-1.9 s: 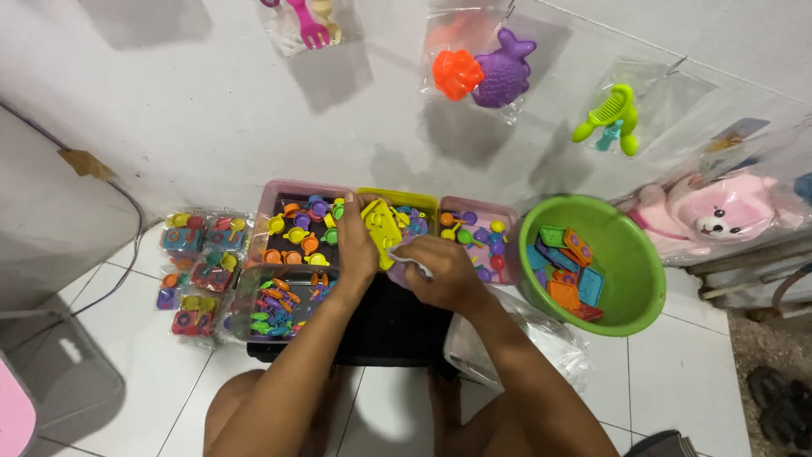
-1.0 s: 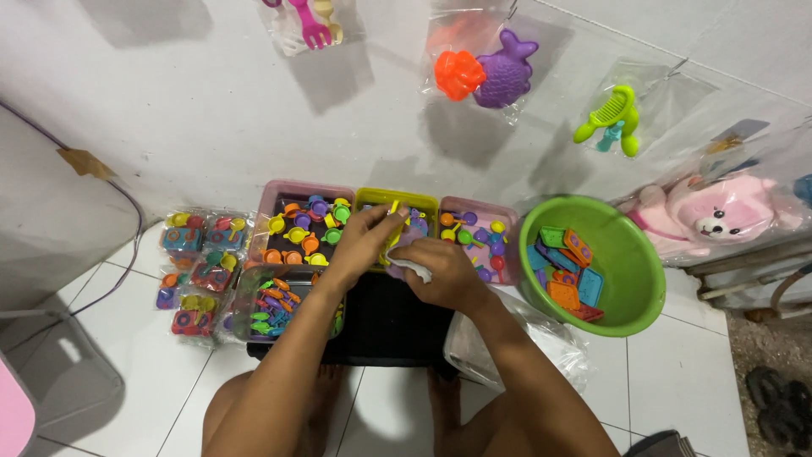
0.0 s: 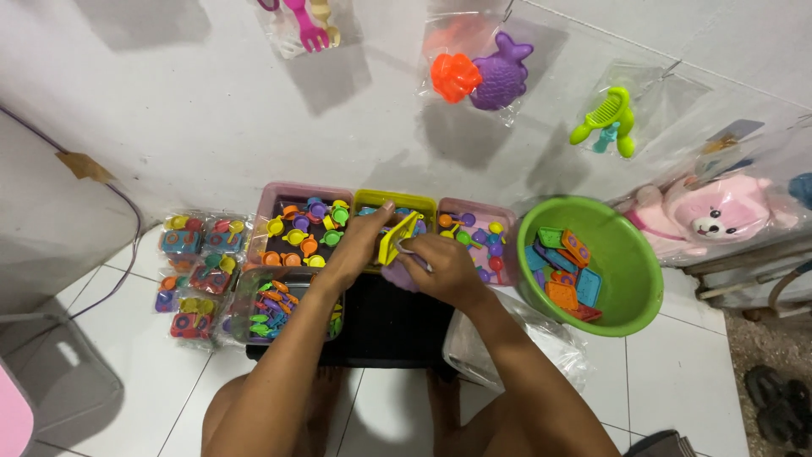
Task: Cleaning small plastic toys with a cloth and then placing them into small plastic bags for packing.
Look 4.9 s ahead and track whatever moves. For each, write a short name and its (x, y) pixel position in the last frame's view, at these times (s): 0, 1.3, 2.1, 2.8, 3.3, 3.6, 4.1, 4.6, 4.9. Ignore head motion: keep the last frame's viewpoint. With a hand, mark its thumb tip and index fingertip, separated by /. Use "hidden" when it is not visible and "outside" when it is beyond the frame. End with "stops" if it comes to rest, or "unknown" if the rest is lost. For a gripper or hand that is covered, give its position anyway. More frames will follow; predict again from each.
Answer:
yellow toy stove: (397, 237) (390, 222) (391, 222) (387, 215) (391, 219) (398, 221) (396, 223) (396, 235) (399, 238)
purple cleaning cloth: (403, 267) (415, 236) (409, 254) (406, 268) (414, 247) (402, 270) (421, 242) (411, 254) (414, 255)
left hand: (389, 206)/(404, 220) (372, 194)/(391, 218) (380, 193)/(395, 207) (370, 196)/(392, 197) (371, 203)/(368, 193) (382, 206)/(385, 204) (381, 199)/(398, 209) (386, 209)/(399, 211) (396, 211)/(414, 227)
right hand: (402, 255)/(400, 249) (409, 249)/(397, 237) (415, 241)/(401, 222) (401, 233)/(400, 220) (404, 249)/(387, 231) (406, 242)/(393, 221) (438, 219)/(435, 212) (406, 235)/(407, 221) (410, 236)/(409, 224)

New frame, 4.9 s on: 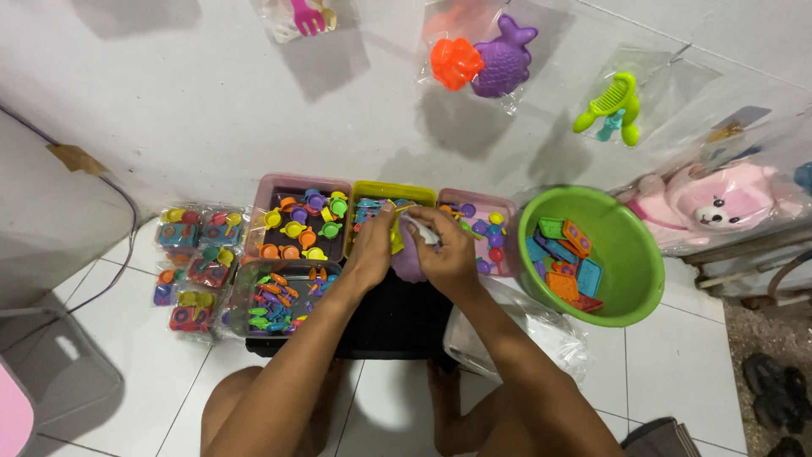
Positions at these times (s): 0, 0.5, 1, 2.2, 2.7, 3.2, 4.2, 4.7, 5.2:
yellow toy stove: (396, 230) (403, 232) (401, 221) (386, 218) (381, 228) (398, 199) (409, 217) (399, 218) (386, 218)
purple cleaning cloth: (411, 248) (417, 249) (426, 235) (403, 209) (399, 209) (413, 237) (428, 243) (451, 208) (408, 231)
left hand: (392, 203)/(411, 219) (397, 207)/(414, 216) (379, 200)/(406, 222) (376, 191)/(401, 204) (377, 194)/(381, 194) (393, 203)/(398, 176) (433, 245)/(412, 176) (372, 192)/(405, 188) (358, 180)/(387, 194)
right hand: (407, 228)/(405, 215) (415, 222)/(411, 209) (438, 219)/(438, 203) (410, 237)/(400, 212) (403, 245)/(389, 218) (427, 228)/(422, 210) (445, 210)/(440, 197) (458, 217)/(453, 194) (429, 232)/(399, 209)

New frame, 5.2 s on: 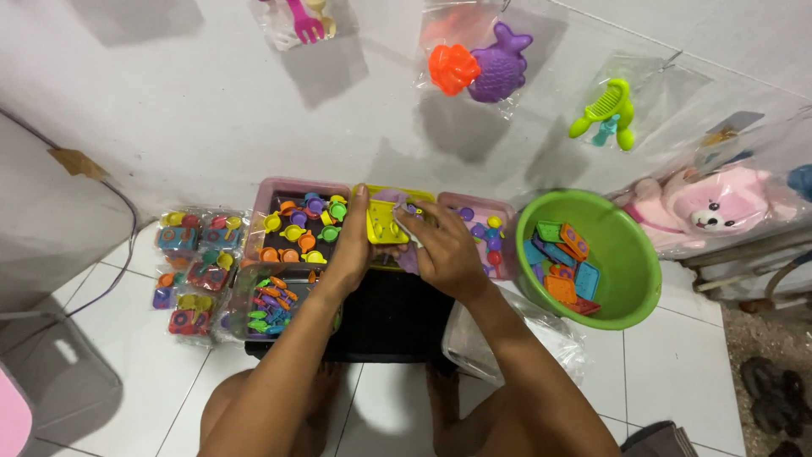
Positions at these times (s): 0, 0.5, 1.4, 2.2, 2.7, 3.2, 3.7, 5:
purple cleaning cloth: (407, 235) (389, 263) (398, 244) (403, 260) (386, 265) (390, 265) (396, 270) (403, 248)
left hand: (358, 184)/(387, 198) (365, 172)/(378, 199) (379, 189)/(379, 225) (368, 196)/(398, 190) (363, 200)/(397, 182) (364, 201)/(397, 180) (371, 199)/(395, 181) (368, 196)/(394, 181)
right hand: (428, 236)/(398, 213) (414, 245)/(391, 228) (407, 246)/(386, 241) (428, 237)/(413, 224) (404, 248)/(384, 234) (404, 244)/(386, 237) (390, 252)/(384, 247) (425, 224)/(420, 218)

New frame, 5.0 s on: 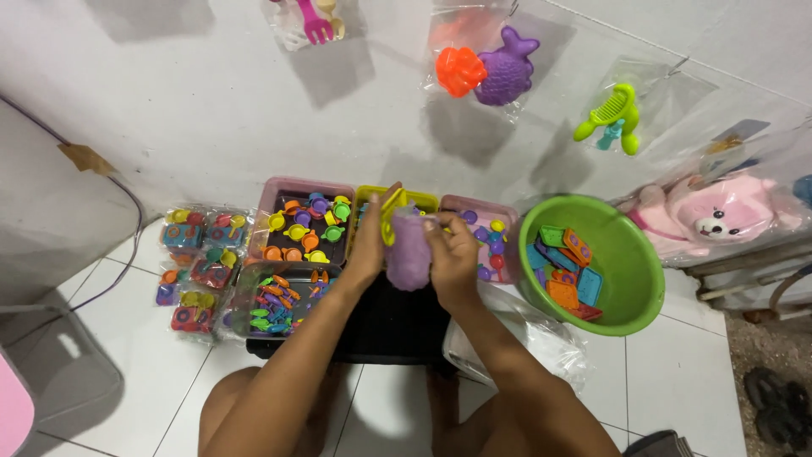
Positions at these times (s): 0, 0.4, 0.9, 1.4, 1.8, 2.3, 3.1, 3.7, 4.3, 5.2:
yellow toy stove: (391, 216) (398, 202) (397, 230) (393, 238) (400, 225) (397, 231) (404, 229) (420, 235) (410, 243) (420, 249)
purple cleaning cloth: (409, 249) (411, 251) (414, 239) (410, 236) (428, 232) (412, 227) (420, 257) (428, 266) (433, 244) (433, 236)
left hand: (375, 195)/(401, 182) (387, 201)/(400, 178) (390, 203)/(415, 184) (387, 210)/(407, 183) (378, 206)/(399, 193) (381, 201)/(397, 198) (379, 208)/(414, 201) (409, 222)/(423, 208) (398, 199)/(413, 218) (424, 221)/(440, 226)
right hand: (431, 225)/(426, 219) (433, 227)/(431, 222) (425, 225)/(422, 223) (418, 232)/(417, 225) (453, 213)/(453, 212) (419, 227)/(417, 227) (418, 224)/(425, 213) (430, 229)/(429, 222) (430, 231)/(425, 229) (434, 227)/(433, 219)

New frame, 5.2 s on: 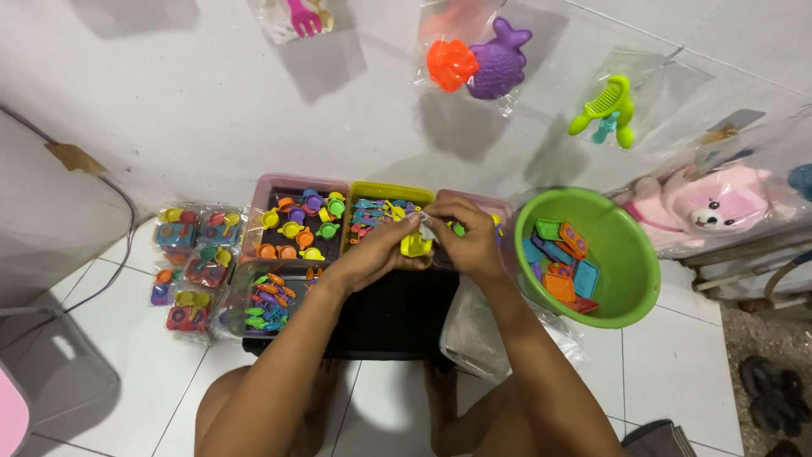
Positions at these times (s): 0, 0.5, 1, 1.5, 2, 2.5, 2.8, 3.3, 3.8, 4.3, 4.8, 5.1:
yellow toy stove: (415, 244) (402, 231) (378, 211) (385, 232) (386, 229) (376, 224) (374, 226) (373, 223) (372, 220) (379, 225) (386, 230) (390, 233)
purple cleaning cloth: (428, 231) (402, 201) (406, 226) (394, 205) (392, 201) (393, 206) (388, 206) (394, 211) (411, 218) (382, 211) (391, 214) (397, 211)
left hand: (418, 216)/(434, 221) (420, 250)/(398, 200) (414, 242)/(368, 170) (362, 200)/(379, 172) (363, 192)/(387, 175) (339, 188)/(381, 183) (337, 193)/(354, 187) (342, 195)/(346, 188) (314, 180)/(359, 198) (313, 196)/(359, 193) (358, 187)/(370, 193) (371, 205)/(399, 204)
right hand: (428, 222)/(427, 214) (415, 234)/(412, 212) (382, 269)/(394, 201) (395, 232)/(383, 208) (404, 229)/(388, 209) (397, 236)/(384, 212) (397, 232)/(383, 209) (382, 243)/(366, 215) (429, 215)/(414, 241) (375, 253)/(357, 225) (393, 242)/(373, 217) (407, 227)/(392, 204)

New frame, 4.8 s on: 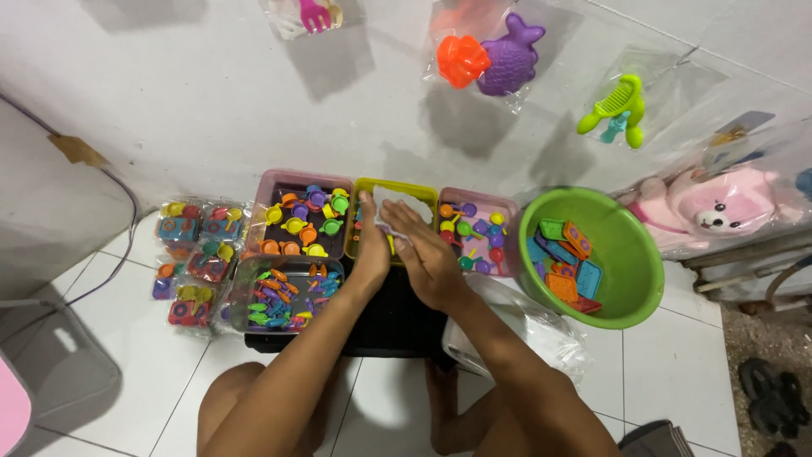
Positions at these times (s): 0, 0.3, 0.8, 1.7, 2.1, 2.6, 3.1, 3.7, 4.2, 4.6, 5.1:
yellow toy stove: (392, 226) (396, 229) (399, 224) (380, 220) (415, 294) (416, 313) (401, 311) stops
purple cleaning cloth: (398, 211) (404, 208) (411, 220) (440, 238) (514, 208) (445, 223) (395, 240) (361, 226) (366, 225) (395, 233) (408, 236)
small teal toy pan: (464, 263) (464, 263) (464, 263) (464, 263) (464, 263) (464, 263) (464, 263) (464, 263) (450, 235) (437, 209) hidden
left hand: (364, 182)/(376, 189) (377, 201)/(405, 200) (382, 203)/(395, 181) (355, 186)/(377, 196) (417, 278)/(417, 278) (415, 299)/(412, 283) (422, 272)/(424, 264) (337, 283)/(341, 273) (405, 251)/(405, 242) (410, 228)/(410, 222) (407, 219)/(403, 210)
right hand: (399, 238)/(380, 213) (413, 224)/(398, 200) (414, 218)/(411, 252) (483, 201)/(473, 213) (528, 192)/(511, 201) (462, 208)/(455, 234) (475, 190)/(456, 193) (466, 268)/(467, 260) (468, 249)/(468, 243) (434, 225)/(438, 218) (426, 232)/(423, 226)

